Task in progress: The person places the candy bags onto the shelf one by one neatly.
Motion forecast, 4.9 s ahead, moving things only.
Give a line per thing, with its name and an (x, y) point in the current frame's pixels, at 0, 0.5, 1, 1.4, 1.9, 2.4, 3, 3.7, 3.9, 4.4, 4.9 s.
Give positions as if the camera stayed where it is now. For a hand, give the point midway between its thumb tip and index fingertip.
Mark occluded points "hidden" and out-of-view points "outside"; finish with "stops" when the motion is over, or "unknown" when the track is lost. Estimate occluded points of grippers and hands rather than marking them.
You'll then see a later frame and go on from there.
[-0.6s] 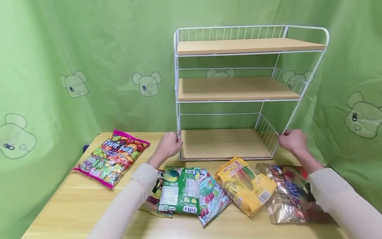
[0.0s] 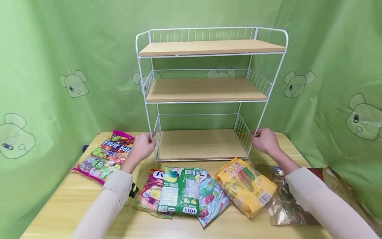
left hand: (165, 136) (161, 136) (160, 136) (153, 114) (154, 96) stops
right hand: (260, 136) (257, 136) (258, 137) (258, 137) (258, 137) (258, 137) (258, 137) (254, 142) (253, 147) (255, 166) (256, 175)

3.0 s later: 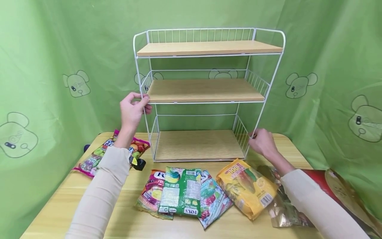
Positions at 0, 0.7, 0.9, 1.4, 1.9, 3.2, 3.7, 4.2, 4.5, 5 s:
yellow mango candy bag: (247, 189) (247, 189) (247, 189) (247, 189) (247, 188) (246, 188) (246, 187) (246, 185) (246, 183) (245, 179)
right hand: (260, 138) (256, 142) (255, 148) (257, 167) (258, 176) (253, 178) (253, 175) (255, 170) (254, 167) (253, 160)

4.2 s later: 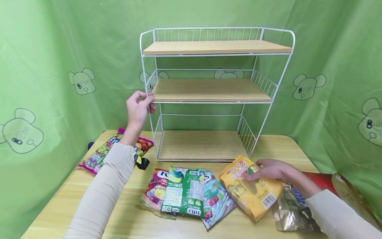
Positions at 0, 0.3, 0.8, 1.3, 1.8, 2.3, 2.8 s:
yellow mango candy bag: (251, 187) (250, 185) (249, 181) (248, 175) (241, 167) (231, 151) (223, 133)
right hand: (260, 172) (259, 168) (258, 162) (256, 161) (249, 150) (240, 132) (233, 113)

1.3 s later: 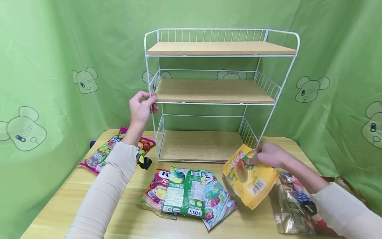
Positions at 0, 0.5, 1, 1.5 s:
yellow mango candy bag: (249, 177) (243, 168) (234, 152) (226, 134)
right hand: (259, 162) (251, 151) (242, 133) (236, 114)

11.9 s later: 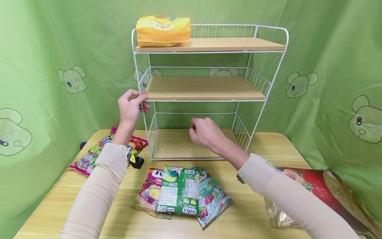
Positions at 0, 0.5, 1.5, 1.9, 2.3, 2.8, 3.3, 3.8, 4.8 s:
light blue Fox's candy bag: (211, 198) (211, 198) (211, 198) (212, 196) (217, 190) (219, 183) (221, 181) (222, 177) hidden
right hand: (202, 130) (212, 155) (218, 183) (219, 183) (225, 179) (229, 169) (230, 166) (231, 162) unknown

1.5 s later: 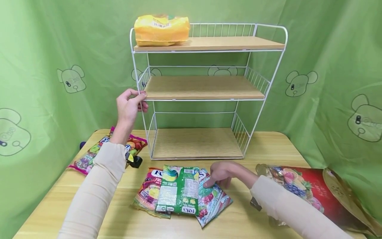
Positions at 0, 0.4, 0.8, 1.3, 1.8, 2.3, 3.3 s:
light blue Fox's candy bag: (210, 197) (212, 196) (216, 189) (218, 183) (220, 180) (222, 176) hidden
right hand: (218, 182) (218, 182) (225, 178) (229, 168) (229, 165) (230, 161) unknown

